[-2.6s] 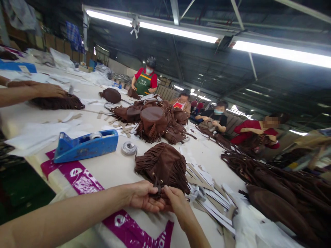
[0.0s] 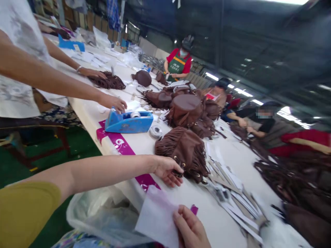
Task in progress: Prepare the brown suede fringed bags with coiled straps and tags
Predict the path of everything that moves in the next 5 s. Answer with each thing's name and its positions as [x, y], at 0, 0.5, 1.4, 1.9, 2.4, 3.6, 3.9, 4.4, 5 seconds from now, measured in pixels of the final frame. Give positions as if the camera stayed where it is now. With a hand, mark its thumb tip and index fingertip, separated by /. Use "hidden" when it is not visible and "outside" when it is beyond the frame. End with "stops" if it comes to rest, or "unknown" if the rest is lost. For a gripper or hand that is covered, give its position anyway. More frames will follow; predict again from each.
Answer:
translucent white wrapping sleeve: [158, 217] [176, 186] [174, 184] [172, 183] [175, 180] [171, 178] [170, 179] [172, 175] [173, 177]
left hand: [183, 173]/[182, 177] [186, 170]/[182, 169] [179, 172]/[176, 167] [177, 173]/[174, 166] [176, 169]/[178, 170] [186, 170]/[177, 172] [183, 171]/[178, 171] [179, 171]/[178, 170] [173, 178]/[181, 175]
right hand: [177, 208]/[176, 216] [185, 185]/[187, 190] [184, 179]/[179, 179] [185, 178]/[181, 179] [179, 177]/[179, 174] [174, 175]/[178, 170] [174, 175]/[181, 163] [177, 172]/[181, 171] [177, 175]/[180, 177]

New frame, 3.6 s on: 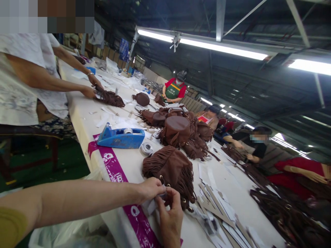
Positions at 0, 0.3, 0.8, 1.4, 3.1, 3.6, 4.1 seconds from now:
left hand: [171, 191]/[162, 193] [169, 192]/[164, 193] [164, 192]/[164, 190] [155, 198]/[165, 196] unknown
right hand: [159, 196]/[164, 191] [158, 196]/[167, 184] [161, 193]/[166, 193] [161, 195]/[164, 198] unknown

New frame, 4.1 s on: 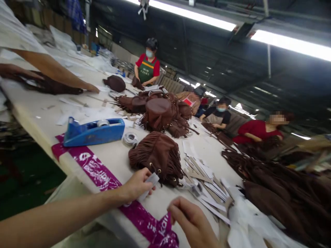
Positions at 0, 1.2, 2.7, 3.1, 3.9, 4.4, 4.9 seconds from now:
brown fringed suede bag: [157, 157] [160, 158] [162, 163] [161, 164] [164, 164] [164, 164] [162, 162]
translucent white wrapping sleeve: [148, 186] [152, 188] [155, 207] [150, 204] [159, 194] [159, 194] [169, 191]
left hand: [154, 187]/[155, 180] [157, 182]/[156, 183] [153, 183]/[170, 179] [160, 182]/[168, 179] [141, 167]/[143, 170] [141, 169]/[144, 169] [144, 160]/[138, 162]

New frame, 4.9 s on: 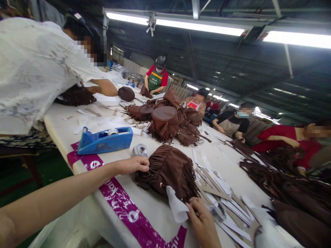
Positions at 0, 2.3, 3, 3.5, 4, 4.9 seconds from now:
brown fringed suede bag: [169, 172] [172, 126] [138, 112] stops
brown fringed suede bag: [164, 123] hidden [164, 124] [196, 114] [181, 177] [169, 162]
translucent white wrapping sleeve: [177, 205] [184, 155] [115, 119] stops
left hand: [150, 169]/[143, 171] [172, 113]/[171, 111] [170, 117]/[167, 114] [208, 79]/[202, 81] [193, 145]/[189, 145] outside/[208, 241]

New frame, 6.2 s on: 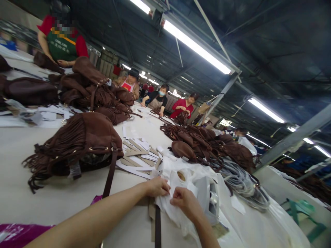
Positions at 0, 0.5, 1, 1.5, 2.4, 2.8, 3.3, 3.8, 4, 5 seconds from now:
brown fringed suede bag: [79, 146] [79, 146] [79, 146] [79, 146] [84, 148] [77, 150] [76, 151] [73, 151] stops
translucent white wrapping sleeve: [167, 194] [162, 188] [132, 200] [103, 207] outside outside outside outside outside outside
left hand: [167, 196]/[170, 199] [169, 178]/[163, 177] [142, 177]/[140, 171] [113, 186]/[108, 187] outside outside outside outside outside outside
right hand: [174, 202]/[173, 201] [173, 211]/[174, 188] [157, 197]/[160, 194] [123, 192]/[131, 172] [84, 228]/[90, 228] outside/[51, 238] outside/[53, 215] unknown

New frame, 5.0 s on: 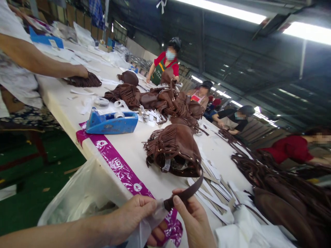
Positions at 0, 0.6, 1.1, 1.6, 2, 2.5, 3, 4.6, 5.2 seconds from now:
brown fringed suede bag: [173, 149] [176, 149] [177, 150] [178, 149] [178, 149] [180, 150] [182, 150] [181, 149] [181, 148]
translucent white wrapping sleeve: [149, 224] [158, 227] [167, 227] [177, 226] [178, 225] [184, 231] [191, 237] [180, 245] [183, 242]
left hand: [163, 200]/[165, 222] [173, 199]/[178, 220] [182, 211]/[183, 214] [188, 206]/[190, 219] [189, 204]/[178, 208] unknown
right hand: [176, 196]/[173, 194] [182, 193]/[180, 192] [186, 192]/[184, 198] [190, 195]/[191, 201] [192, 200]/[190, 202] unknown

